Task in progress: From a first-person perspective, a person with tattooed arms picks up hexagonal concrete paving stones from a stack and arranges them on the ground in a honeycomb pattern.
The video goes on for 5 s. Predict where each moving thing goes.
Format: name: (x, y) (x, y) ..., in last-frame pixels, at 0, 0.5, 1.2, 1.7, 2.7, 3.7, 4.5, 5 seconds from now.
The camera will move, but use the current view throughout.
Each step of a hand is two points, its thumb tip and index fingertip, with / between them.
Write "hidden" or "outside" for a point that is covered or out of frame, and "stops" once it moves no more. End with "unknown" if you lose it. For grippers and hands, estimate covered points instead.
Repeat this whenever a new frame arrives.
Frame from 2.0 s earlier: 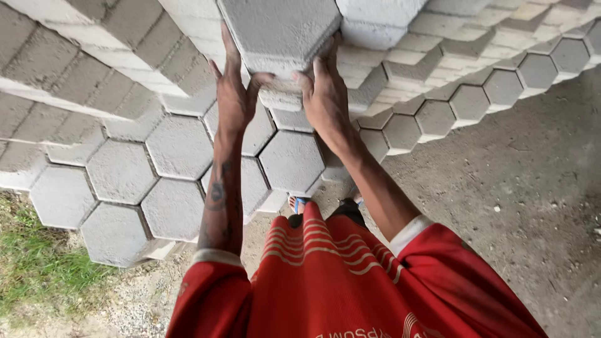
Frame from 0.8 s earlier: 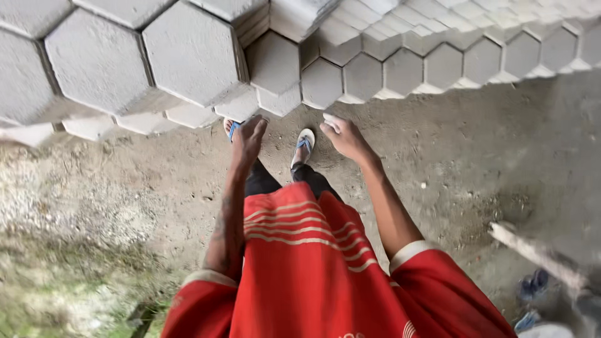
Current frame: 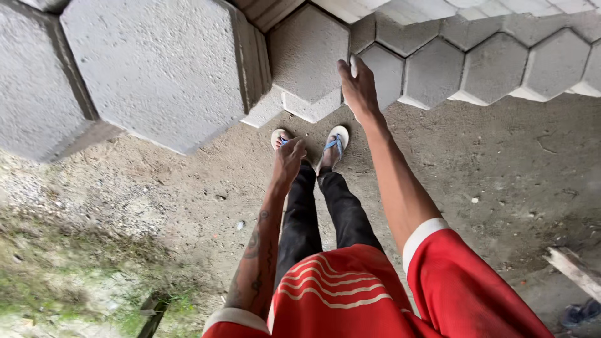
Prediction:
gray hexagonal concrete paver: (308, 54) (314, 79) (315, 90) (318, 90) (341, 160) hidden hidden hidden
left hand: (302, 141)/(305, 138) (294, 116)/(283, 109) (293, 121)/(287, 113) (293, 116)/(273, 90) (319, 174)/(293, 146) unknown
right hand: (340, 60)/(339, 58) (337, 100)/(338, 106) (340, 70)/(347, 79) (346, 87)/(353, 72) (361, 172)/(382, 137) unknown

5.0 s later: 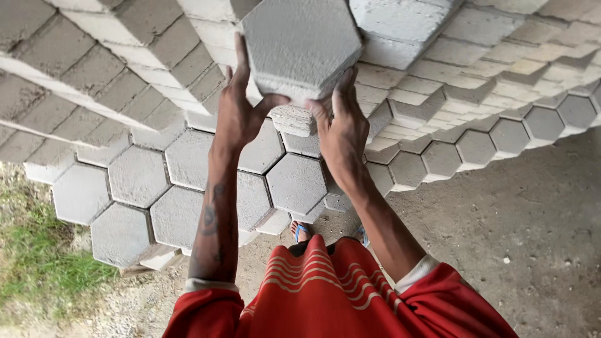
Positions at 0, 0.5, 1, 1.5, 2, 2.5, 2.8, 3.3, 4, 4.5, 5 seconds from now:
gray hexagonal concrete paver: (300, 42) (292, 30) hidden hidden hidden hidden hidden hidden hidden hidden hidden
gray hexagonal concrete paver: (335, 174) (335, 174) (335, 174) (335, 174) (335, 174) (335, 174) (335, 174) (337, 189) (340, 199) (341, 203) (371, 225)
left hand: (291, 99)/(235, 37) (281, 83)/(228, 29) (326, 194)/(332, 189) (331, 214)/(329, 207) (377, 249)/(368, 245) (354, 219)/(352, 218) (340, 211)/(340, 218) (334, 206)/(323, 205) (334, 207)/(321, 205) (336, 208)/(322, 207) (366, 239)/(343, 234)
right hand: (308, 102)/(347, 70) (306, 82)/(339, 53) (361, 176)/(356, 167) (404, 214)/(401, 207) (426, 215)/(419, 211) (380, 184)/(381, 183) (347, 174)/(354, 170) (352, 211)/(351, 206) (351, 193)/(354, 188) (349, 198)/(360, 194) (387, 220)/(394, 210)

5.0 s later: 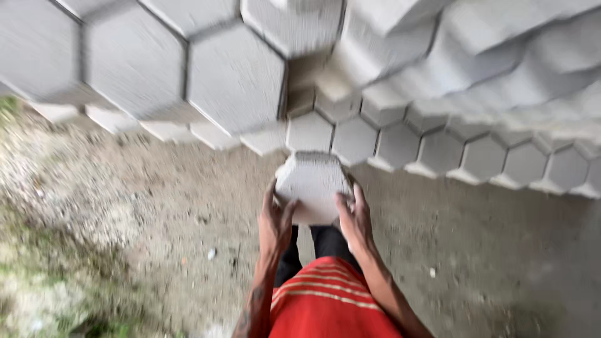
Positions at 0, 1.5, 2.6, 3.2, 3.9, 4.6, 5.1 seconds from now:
gray hexagonal concrete paver: (313, 188) hidden outside hidden hidden hidden hidden
gray hexagonal concrete paver: (237, 77) (237, 77) (237, 77) (240, 82) (238, 89) (251, 107) (223, 91)

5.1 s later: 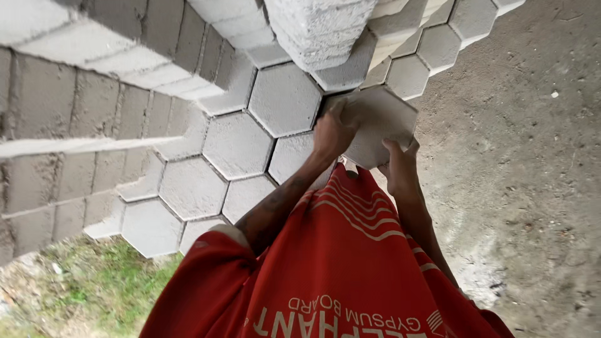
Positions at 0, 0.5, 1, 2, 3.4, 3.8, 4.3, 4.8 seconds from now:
gray hexagonal concrete paver: (377, 127) (269, 105) (258, 92) (251, 61) stops
gray hexagonal concrete paver: hidden (331, 116) (331, 116) (331, 116) (368, 136) (379, 123) (256, 98) (242, 83)
left hand: (361, 120)/(347, 104) (246, 107)/(232, 98) (233, 114)/(241, 124) (258, 112)/(240, 109) (352, 120)/(341, 113) (360, 110)/(345, 102) (214, 96)/(214, 95) (217, 102)/(201, 104)
right hand: (384, 135)/(409, 136) (279, 106)/(310, 91) (280, 98)/(296, 91) (331, 86)/(328, 83) (387, 137)/(388, 141) (398, 127)/(410, 123) (281, 94)/(301, 76) (270, 99)/(281, 96)

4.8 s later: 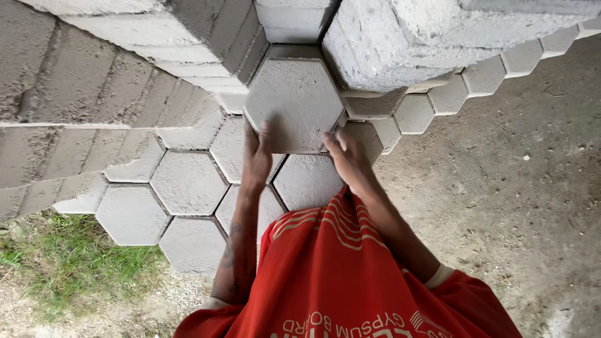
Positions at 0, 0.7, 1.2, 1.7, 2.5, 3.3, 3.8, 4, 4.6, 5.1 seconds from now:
gray hexagonal concrete paver: (294, 105) (292, 78) (311, 111) stops
gray hexagonal concrete paver: (368, 141) (368, 141) (368, 141) (368, 141) (368, 141) (355, 155) (361, 166) (360, 166) (364, 170) (365, 172)
left hand: (266, 120)/(241, 113) (268, 91)/(241, 91) (312, 150)/(281, 136) (366, 221)/(365, 207) (413, 221)/(408, 211) (355, 210)/(357, 206) (347, 186)/(347, 188) (345, 183)/(348, 186) (358, 192)/(347, 192) (357, 190)/(343, 189)
right hand: (324, 133)/(328, 126) (323, 115)/(318, 122) (372, 157)/(367, 141) (413, 240)/(407, 224) (465, 236)/(454, 223) (377, 148)/(382, 127) (381, 170)/(381, 168) (382, 163)/(384, 153) (380, 153)/(372, 143) (382, 159)/(374, 146)

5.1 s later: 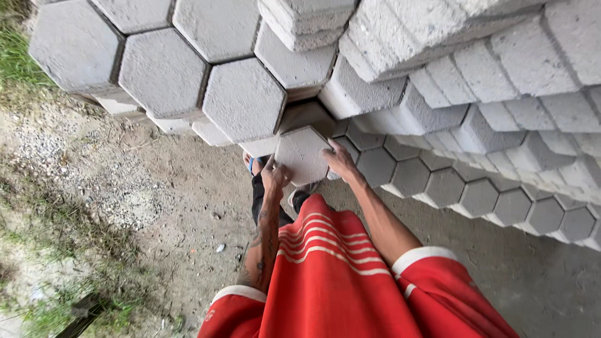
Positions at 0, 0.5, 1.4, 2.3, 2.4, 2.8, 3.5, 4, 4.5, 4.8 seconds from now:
gray hexagonal concrete paver: (303, 155) (320, 170) outside outside outside outside outside hidden hidden hidden
gray hexagonal concrete paver: (305, 115) (305, 115) (305, 115) (305, 115) (305, 115) (305, 115) (305, 115) (305, 115) (305, 115) (310, 130)
left hand: (283, 162)/(273, 153) (293, 176)/(281, 157) outside outside outside outside (250, 123)/(260, 110) (279, 178)/(289, 170) (292, 182)/(292, 175) (287, 157)/(287, 151)
right hand: (327, 150)/(329, 138) (348, 194)/(357, 168) (305, 33)/(361, 44) outside outside outside (301, 139)/(313, 129) (330, 198)/(335, 189) (334, 145)/(343, 145) (319, 133)/(331, 134)

